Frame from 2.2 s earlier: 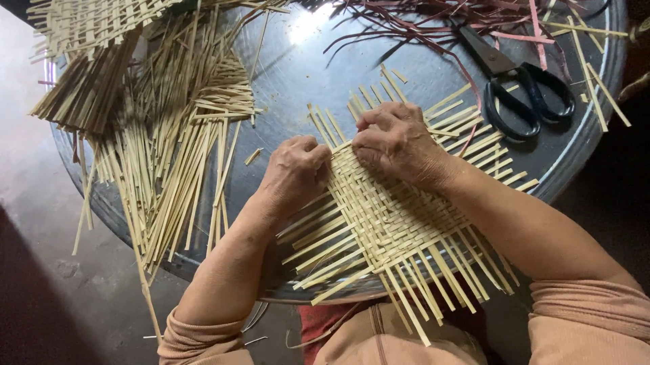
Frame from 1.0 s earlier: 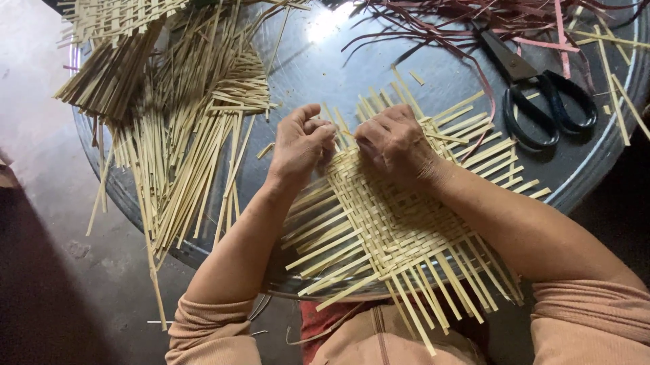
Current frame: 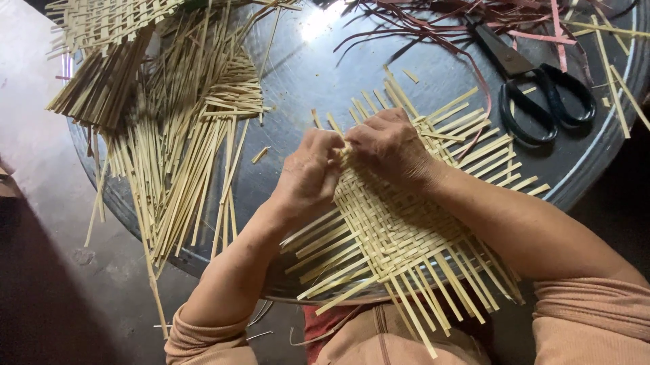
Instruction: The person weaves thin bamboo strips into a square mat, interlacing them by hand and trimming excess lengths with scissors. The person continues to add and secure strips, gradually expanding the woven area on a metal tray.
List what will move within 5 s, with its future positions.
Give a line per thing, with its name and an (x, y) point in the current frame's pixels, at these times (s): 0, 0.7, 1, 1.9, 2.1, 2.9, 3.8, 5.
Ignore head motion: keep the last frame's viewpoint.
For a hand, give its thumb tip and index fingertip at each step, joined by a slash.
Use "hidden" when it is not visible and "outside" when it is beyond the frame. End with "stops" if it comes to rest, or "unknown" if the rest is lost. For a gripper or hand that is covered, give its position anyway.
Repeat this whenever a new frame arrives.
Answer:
square woven bamboo mat: (399, 199) (402, 199) (401, 200) (400, 199) (400, 199) (397, 200) (410, 204) (429, 218)
left hand: (337, 166)/(342, 143) (338, 176)/(355, 153) (318, 157)/(328, 133) (332, 180)/(328, 174) (335, 172)/(333, 169) (331, 163)/(325, 147) (335, 180)/(330, 156) (350, 190)/(354, 172)
right hand: (351, 144)/(354, 143) (351, 155)/(353, 153) (356, 157)/(355, 156) (369, 158)/(358, 157) (363, 154)/(355, 156) (359, 148)/(348, 145) (372, 147)/(372, 144) (377, 183)/(384, 168)

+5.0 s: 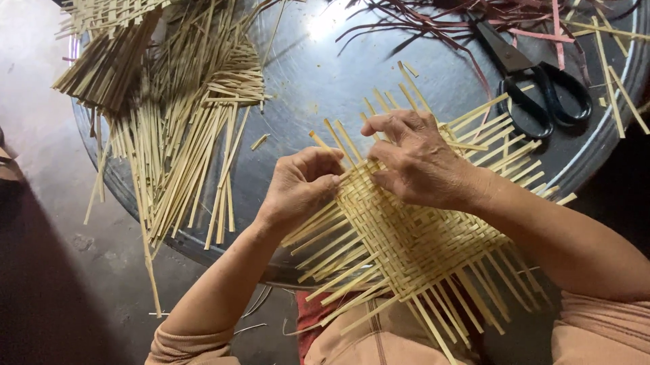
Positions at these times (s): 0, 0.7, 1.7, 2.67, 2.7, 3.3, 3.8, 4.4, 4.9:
left hand: (343, 181)/(348, 163) (344, 176)/(348, 177) (350, 157)/(346, 161) (359, 162)/(359, 158) (359, 162)/(359, 159) (350, 161)/(353, 165) (346, 181)/(348, 169) (351, 161)/(347, 171) (349, 160)/(360, 143)
right hand: (371, 175)/(378, 161) (375, 176)/(380, 161) (373, 178)/(360, 167) (371, 174)/(378, 165) (372, 174)/(380, 165) (367, 175)/(365, 157) (372, 158)/(387, 161) (513, 126)/(541, 99) (532, 109)/(561, 85)

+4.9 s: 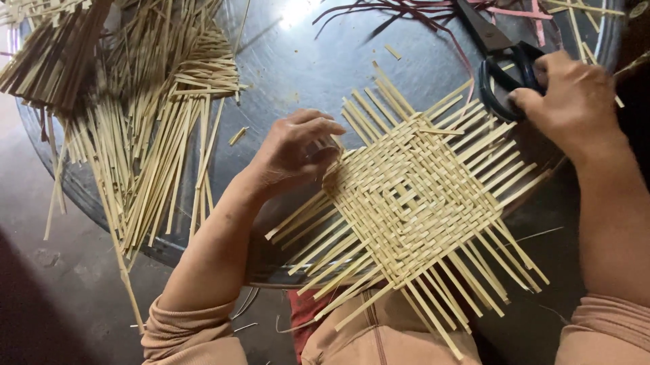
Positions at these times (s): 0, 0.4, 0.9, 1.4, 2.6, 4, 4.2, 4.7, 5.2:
square woven bamboo mat: (408, 199) (408, 196) (407, 195) (395, 187) (402, 135) (418, 136) (418, 136) (416, 135) (400, 141)
black-handled scissors: (505, 56) (508, 60) (517, 61) (625, 80) (401, 156) (408, 166) (414, 162) (556, 75) (545, 73)
left hand: (334, 151)/(345, 133) (327, 170)/(308, 186) (319, 188)/(316, 176) (312, 185)/(323, 176) (325, 147)/(311, 166) (336, 158)/(330, 173) (337, 157)/(341, 160) (334, 158)/(337, 150) (321, 153)/(320, 148)
right hand: (511, 90)/(537, 64) (516, 93)/(542, 76) (526, 98)/(553, 76) (596, 115)/(609, 104) (417, 201)/(451, 152) (424, 197)/(448, 162) (432, 198)/(455, 157) (541, 101)/(589, 104) (535, 99)/(590, 94)

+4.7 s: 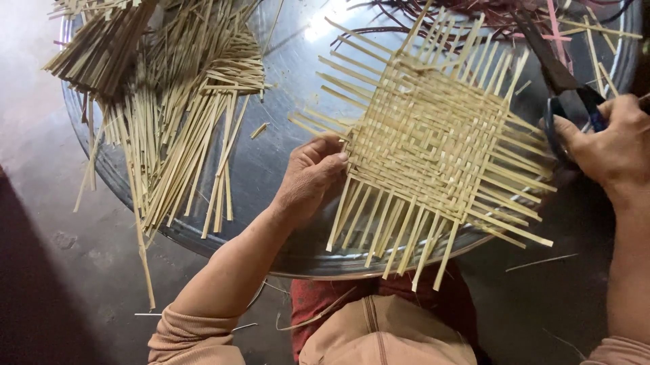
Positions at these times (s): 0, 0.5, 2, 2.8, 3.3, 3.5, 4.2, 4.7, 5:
square woven bamboo mat: (426, 138) (410, 143) (407, 144) (410, 146) (414, 146) (422, 144) (418, 153) (396, 159) (383, 162)
black-handled scissors: (567, 93) (556, 92) stops
left hand: (346, 155)/(350, 148) (334, 149)/(333, 144) (336, 152)/(324, 150) (311, 150)/(311, 140) (322, 157)/(319, 146) (321, 162)/(318, 149) (327, 134)/(319, 122) (315, 131)/(308, 117) (308, 135)/(304, 123)
right hand: (550, 118)/(598, 123) (545, 116)/(600, 114) (342, 136)/(339, 132) (344, 140)/(340, 131) (380, 192)/(384, 179) (390, 199)/(393, 195) (413, 193)/(414, 166) (402, 211)/(403, 164) (380, 206)/(390, 164)

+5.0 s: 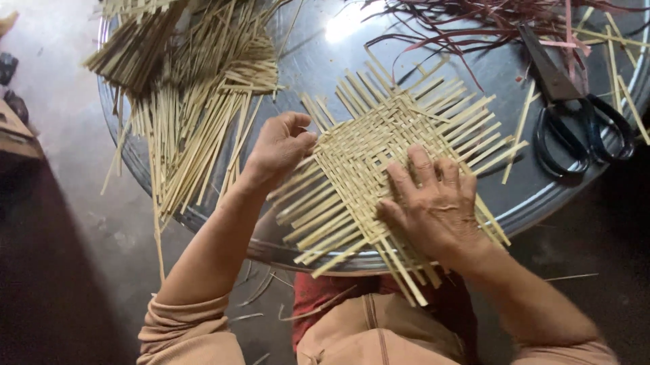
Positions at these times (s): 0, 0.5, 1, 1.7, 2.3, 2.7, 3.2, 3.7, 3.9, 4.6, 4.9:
square woven bamboo mat: (386, 164) (370, 190) (383, 201) (386, 200) (377, 202) (374, 207) (376, 207) (385, 207) (395, 218) (387, 255) (391, 260)
left hand: (315, 135)/(313, 123) (311, 150)/(307, 142) (318, 155)/(320, 157) (322, 170)/(325, 178) (303, 138)/(302, 134) (310, 158)/(310, 165) (294, 184)/(277, 180) (324, 169)/(320, 164) (327, 182)/(330, 173) (339, 209)/(333, 226) (349, 211)/(347, 229)
right hand: (380, 206)/(393, 166) (373, 241)/(377, 212) (386, 271)/(386, 244) (382, 267)/(382, 244) (384, 271)/(383, 258) (385, 273)/(382, 262) (381, 275)/(382, 258) (382, 279)/(381, 262) (402, 328)/(403, 285) (357, 208)/(358, 202) (384, 188)/(393, 204)

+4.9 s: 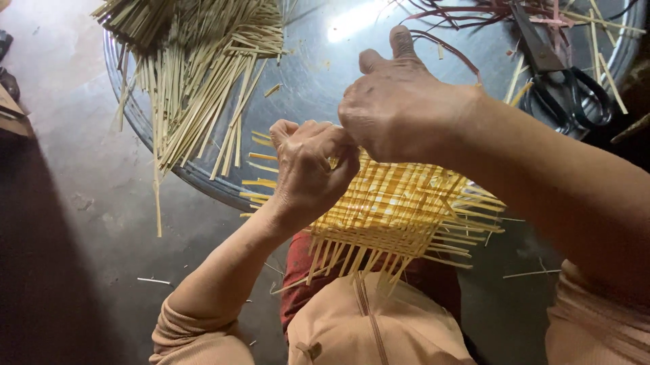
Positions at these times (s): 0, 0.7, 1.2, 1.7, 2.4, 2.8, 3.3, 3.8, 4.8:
square woven bamboo mat: (386, 191) (379, 193) (380, 197) (378, 198) (358, 208) (357, 207) (371, 206) (369, 202) (375, 198)
left hand: (349, 144)/(346, 162) (343, 147)/(345, 158) (340, 155)/(346, 161) (339, 163)/(342, 165) (335, 152)/(320, 180) (336, 158)/(337, 169) (341, 159)/(339, 173) (348, 132)/(343, 144) (354, 123)/(345, 130)
right hand: (382, 122)/(389, 140) (364, 99)/(356, 115) (375, 132)/(341, 133) (364, 144)/(344, 139) (346, 136)/(347, 149) (348, 147)/(334, 155) (401, 109)/(396, 59) (359, 141)/(385, 131) (366, 132)/(377, 136)

